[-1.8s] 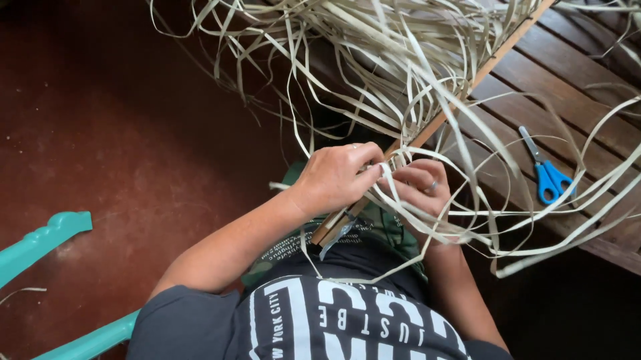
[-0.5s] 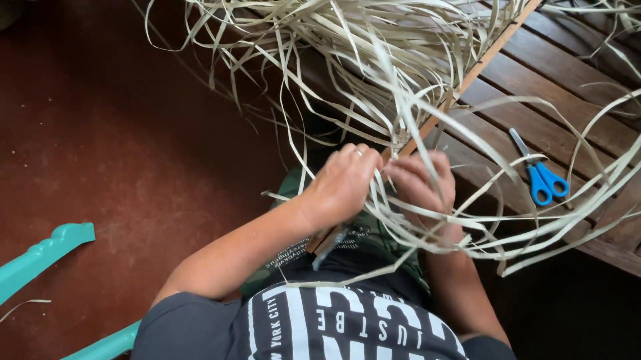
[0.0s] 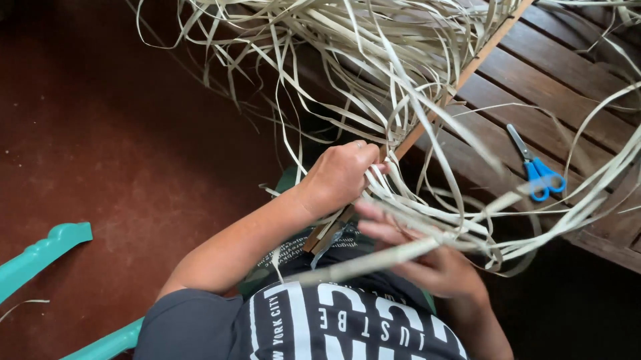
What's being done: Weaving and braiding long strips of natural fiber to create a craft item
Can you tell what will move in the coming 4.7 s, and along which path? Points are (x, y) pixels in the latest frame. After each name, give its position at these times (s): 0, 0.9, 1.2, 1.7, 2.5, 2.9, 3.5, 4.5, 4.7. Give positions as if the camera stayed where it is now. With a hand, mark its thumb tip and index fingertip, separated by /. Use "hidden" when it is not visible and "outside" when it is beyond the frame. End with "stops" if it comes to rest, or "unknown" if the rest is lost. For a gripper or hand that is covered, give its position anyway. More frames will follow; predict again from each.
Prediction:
pale fiber strips clamped in a wooden slat: (391, 155) (387, 158) (386, 163) (384, 162) (381, 162) (391, 162) (391, 165) (382, 166) (385, 165)
left hand: (370, 168)/(370, 167) (385, 140)/(381, 132) (380, 183)/(353, 143) (348, 196)/(339, 197) (378, 192)/(367, 170) (385, 175)/(374, 167) (384, 176)/(372, 175) (354, 171)/(356, 175) (349, 169)/(354, 175)
right hand: (381, 252)/(366, 222) (377, 198)/(382, 208) (379, 194)/(384, 196) (370, 184)/(392, 133) (361, 196)/(397, 141) (391, 201)/(390, 186) (337, 233)/(329, 226) (368, 227)/(362, 192) (361, 226)/(366, 184)

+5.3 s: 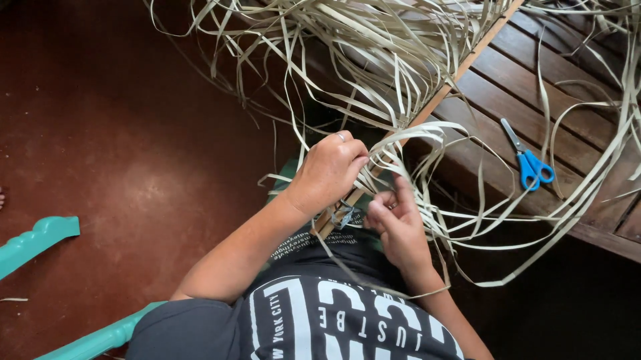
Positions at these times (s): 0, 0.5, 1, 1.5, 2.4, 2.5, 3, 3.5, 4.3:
right hand: (374, 205)/(392, 170) (407, 186)/(430, 149) (382, 167)/(390, 143) (392, 253)/(377, 265) (459, 184)/(457, 181) (440, 181)/(437, 172) (383, 175)/(397, 171) (365, 163)/(372, 149) (379, 152)/(376, 155)

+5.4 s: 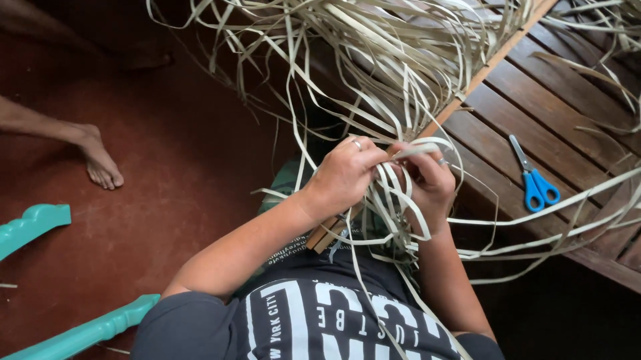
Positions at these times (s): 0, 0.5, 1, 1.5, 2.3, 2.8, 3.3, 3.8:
pale fiber strips clamped in a wooden slat: (395, 154) (398, 153) (406, 150) (411, 152) (403, 151) (406, 147) (405, 143) (393, 155)
left hand: (377, 162)/(385, 161) (371, 162)/(386, 159) (386, 157)/(392, 153) (384, 153)/(392, 156) (387, 154)/(390, 158) (395, 151)/(393, 153) (420, 79)/(426, 75) (387, 158)/(365, 162)
right hand: (383, 159)/(394, 157) (395, 161)/(391, 159) (423, 167)/(429, 139) (403, 212)/(395, 179) (479, 179)/(499, 145) (389, 192)/(400, 180) (374, 191)/(385, 201) (372, 195)/(391, 203)

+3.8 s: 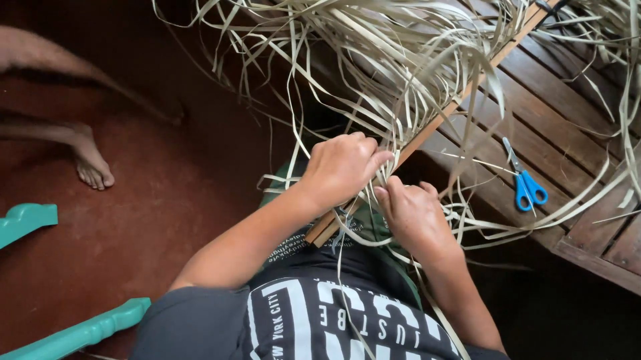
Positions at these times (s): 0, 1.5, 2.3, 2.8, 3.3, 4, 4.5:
pale fiber strips clamped in a wooden slat: (395, 155) (396, 139) (383, 147) (385, 146) (387, 153) (387, 152) (375, 154)
left hand: (390, 157)/(367, 161) (393, 147)/(393, 141) (299, 106)/(284, 62) (380, 173)/(379, 173) (366, 161)/(366, 173) (387, 113)/(407, 116) (242, 67)/(234, 51)
right hand: (374, 194)/(391, 202) (399, 150)/(400, 138) (385, 160)/(384, 152) (387, 155)/(382, 151) (330, 231)/(310, 230) (381, 157)/(376, 157) (376, 159)/(374, 152)

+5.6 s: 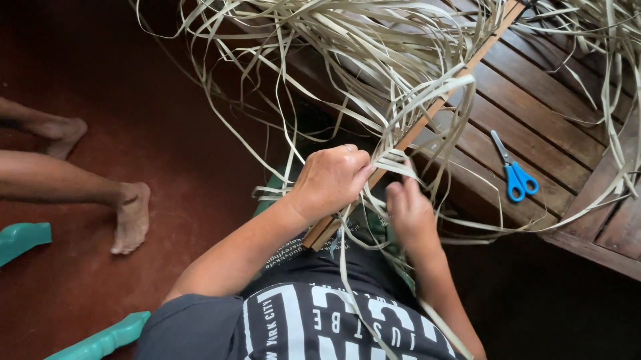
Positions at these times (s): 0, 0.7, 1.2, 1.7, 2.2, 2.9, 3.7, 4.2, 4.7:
left hand: (370, 167)/(360, 173) (366, 165)/(358, 172) (368, 169)/(358, 177) (366, 168)/(359, 173) (370, 164)/(361, 169) (369, 166)/(367, 164) (373, 161)/(373, 153) (374, 163)/(365, 164) (375, 163)/(371, 164)
right hand: (392, 186)/(389, 185) (392, 171)/(404, 150) (390, 164)/(384, 154) (375, 166)/(380, 159) (373, 180)/(373, 173) (376, 153)/(382, 148) (374, 169)/(375, 170) (377, 163)/(383, 160) (378, 168)/(386, 163)

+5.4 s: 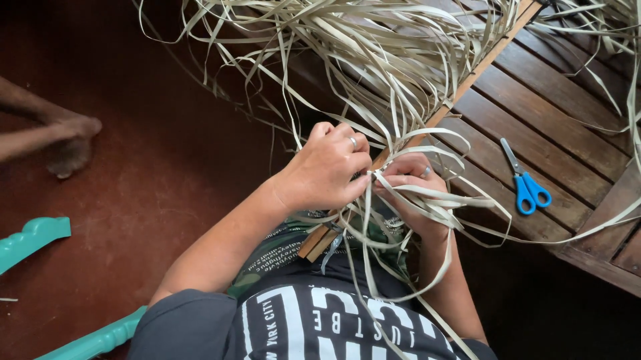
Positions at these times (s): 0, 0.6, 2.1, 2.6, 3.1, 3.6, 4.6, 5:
pale fiber strips clamped in a wooden slat: (387, 162) (391, 158) (393, 159) (390, 156) (392, 155) (393, 151) (396, 152) (402, 149)
left hand: (369, 175)/(358, 174) (378, 169)/(381, 161) (377, 170)/(380, 170) (371, 164)/(377, 164) (371, 164)/(373, 167) (374, 164)/(375, 163) (378, 158)/(381, 160) (381, 159)/(392, 154)
right hand: (376, 187)/(380, 184) (376, 185)/(377, 182) (387, 174)/(386, 175) (389, 153)/(384, 152) (393, 152)/(398, 147) (401, 168)/(400, 159) (402, 141)/(405, 137) (400, 152)/(407, 143)

